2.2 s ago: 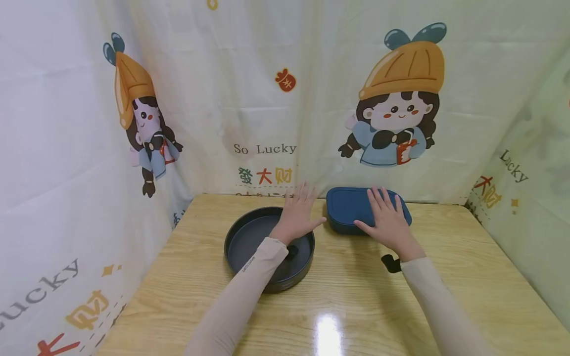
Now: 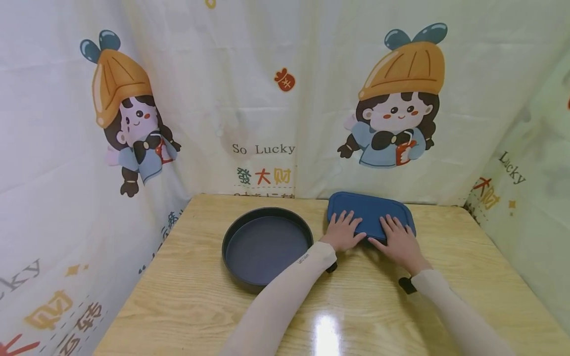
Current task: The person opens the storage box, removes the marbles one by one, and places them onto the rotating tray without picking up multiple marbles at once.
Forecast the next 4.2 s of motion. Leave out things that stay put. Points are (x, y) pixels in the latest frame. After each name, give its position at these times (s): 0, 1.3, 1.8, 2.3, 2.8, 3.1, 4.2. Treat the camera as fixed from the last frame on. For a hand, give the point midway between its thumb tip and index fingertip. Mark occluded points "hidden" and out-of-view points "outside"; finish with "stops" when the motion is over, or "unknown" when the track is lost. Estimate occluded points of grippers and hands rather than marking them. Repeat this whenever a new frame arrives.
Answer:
blue storage box: (370, 229) (370, 241) (359, 241) (359, 243) (358, 243) (359, 244) (365, 246)
blue box lid: (371, 216) (371, 229) (365, 229) (362, 232) (360, 233) (360, 233) (366, 236)
left hand: (366, 228) (367, 232) (386, 251) (375, 257) (371, 258) (368, 255) (346, 262)
right hand: (378, 231) (388, 228) (387, 233) (383, 240) (373, 243) (372, 244) (364, 254)

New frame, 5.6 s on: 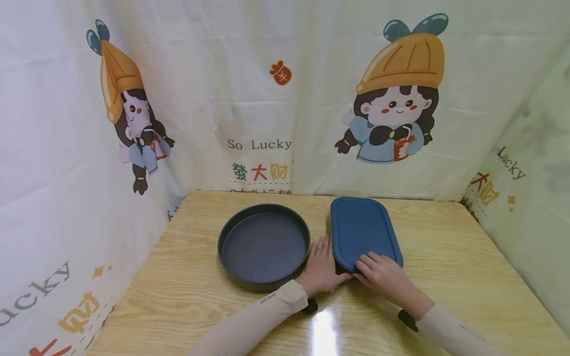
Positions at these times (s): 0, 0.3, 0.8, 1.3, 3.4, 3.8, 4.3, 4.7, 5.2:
blue box lid: (365, 232) (364, 232) (365, 233) (366, 225) hidden (427, 240) stops
right hand: (357, 274) (356, 273) (356, 272) (362, 255) unknown

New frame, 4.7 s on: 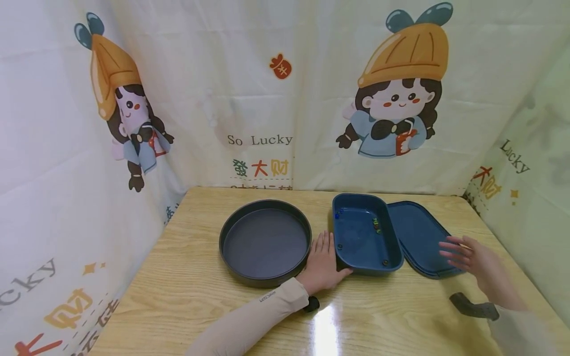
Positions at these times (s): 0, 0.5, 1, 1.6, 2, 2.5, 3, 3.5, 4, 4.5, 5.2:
blue storage box: (367, 233) (367, 233) (367, 235) (367, 241) (367, 247) stops
yellow glass marble: (379, 230) (379, 230) (379, 230) (379, 230) (379, 230) (379, 230) (379, 230) (379, 230) (379, 230) (379, 236) (381, 242)
left hand: (343, 253) (341, 241) unknown

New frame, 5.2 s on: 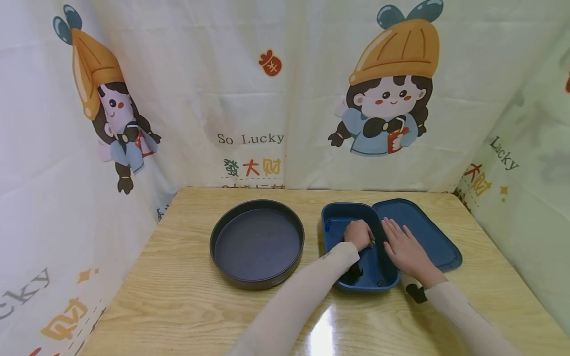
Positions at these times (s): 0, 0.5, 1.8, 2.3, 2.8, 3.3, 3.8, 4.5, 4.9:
yellow glass marble: (372, 243) (370, 234) (306, 221) (282, 229) (276, 237) stops
left hand: (376, 243) (375, 234) (307, 224) (281, 233) (276, 240) (275, 240) (296, 215) (368, 214) (374, 227)

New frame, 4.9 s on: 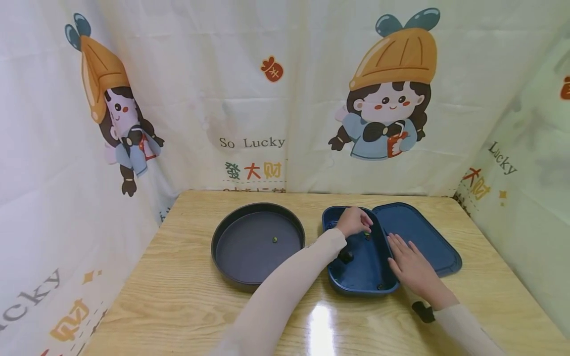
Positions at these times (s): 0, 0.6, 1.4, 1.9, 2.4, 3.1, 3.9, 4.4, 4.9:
red glass marble: (369, 237) (369, 237) (370, 242) (370, 228) (341, 221) (284, 220) (262, 223) stops
left hand: (374, 230) (368, 238) (374, 244) (374, 229) (342, 225) (284, 224) (261, 225) (261, 219) (317, 202)

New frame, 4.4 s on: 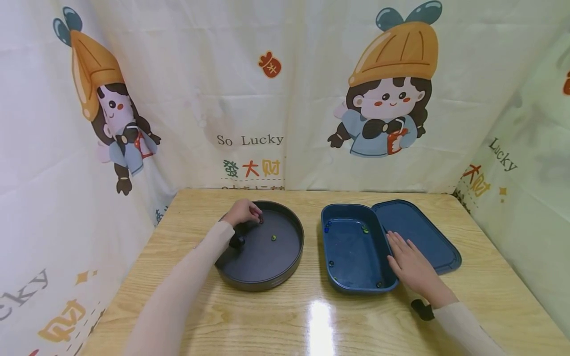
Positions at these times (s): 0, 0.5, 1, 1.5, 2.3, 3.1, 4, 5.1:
yellow-green glass marble: (366, 231) (366, 231) (366, 231) (366, 231) (368, 235) (370, 233) (357, 221) (280, 246)
left hand: (260, 218) (317, 200) (370, 219) (369, 228) (371, 236) (374, 235) (360, 225) (281, 250)

